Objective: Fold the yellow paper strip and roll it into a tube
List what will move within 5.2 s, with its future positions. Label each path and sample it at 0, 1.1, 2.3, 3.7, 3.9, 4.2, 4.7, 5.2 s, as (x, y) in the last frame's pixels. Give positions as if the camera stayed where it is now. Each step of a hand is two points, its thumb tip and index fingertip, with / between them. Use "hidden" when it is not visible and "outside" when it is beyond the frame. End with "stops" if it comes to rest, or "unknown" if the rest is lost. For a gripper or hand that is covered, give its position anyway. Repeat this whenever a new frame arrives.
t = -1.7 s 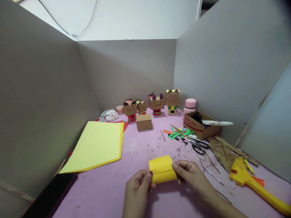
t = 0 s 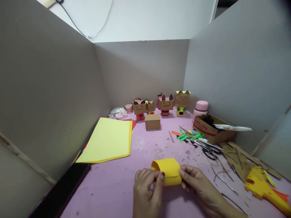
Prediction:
yellow paper strip: (167, 171) (172, 166) (171, 162) (174, 202) (182, 207) (174, 199) (174, 192) (162, 170)
left hand: (163, 175)/(165, 182) (164, 167)/(163, 170) (165, 172)/(165, 178) (180, 210)/(186, 186) (182, 200)/(194, 199) (165, 179)/(170, 185) (163, 174)/(162, 184) (150, 160)/(152, 170)
right hand: (178, 170)/(178, 179) (180, 179)/(177, 172) (182, 167)/(182, 177) (188, 196)/(184, 198) unknown

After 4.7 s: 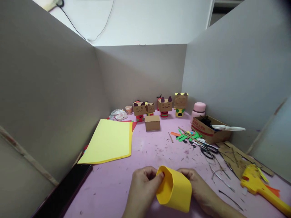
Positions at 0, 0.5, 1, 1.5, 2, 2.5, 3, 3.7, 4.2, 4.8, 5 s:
yellow paper strip: (174, 189) (163, 168) (147, 146) (147, 148) (155, 148) (176, 186) (180, 188) (171, 169) (170, 166) stops
left hand: (164, 172)/(163, 182) (152, 159)/(153, 169) (143, 137)/(140, 137) (143, 139)/(140, 140) (149, 139)/(149, 146) (162, 194)/(168, 182) (166, 200)/(171, 189) (164, 173)/(164, 185) (162, 171)/(163, 179) (163, 172)/(164, 177) (163, 170)/(164, 176)
right hand: (172, 183)/(174, 184) (171, 174)/(171, 178) (172, 170)/(172, 176) (171, 163)/(171, 170) (174, 163)/(173, 170) (182, 160)/(178, 179) (180, 169)/(182, 178) (182, 165)/(183, 178) (181, 165)/(181, 177) (179, 168)/(172, 170) (182, 166)/(173, 169)

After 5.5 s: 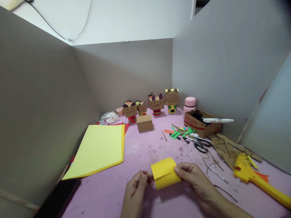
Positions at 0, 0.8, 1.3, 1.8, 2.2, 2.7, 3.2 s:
yellow paper strip: (165, 173) (171, 194) (175, 199) (177, 206) (176, 200) (169, 205) outside
left hand: (150, 173)/(153, 181) (148, 172)/(151, 175) (148, 171)/(151, 172) (155, 176)/(152, 164) outside (147, 174)/(152, 174) (162, 195)/(163, 197)
right hand: (174, 168)/(173, 175) (170, 175)/(168, 177) (172, 167)/(171, 164) (172, 169)/(169, 164) (172, 167)/(171, 161) (191, 174)/(167, 192) outside/(206, 214)

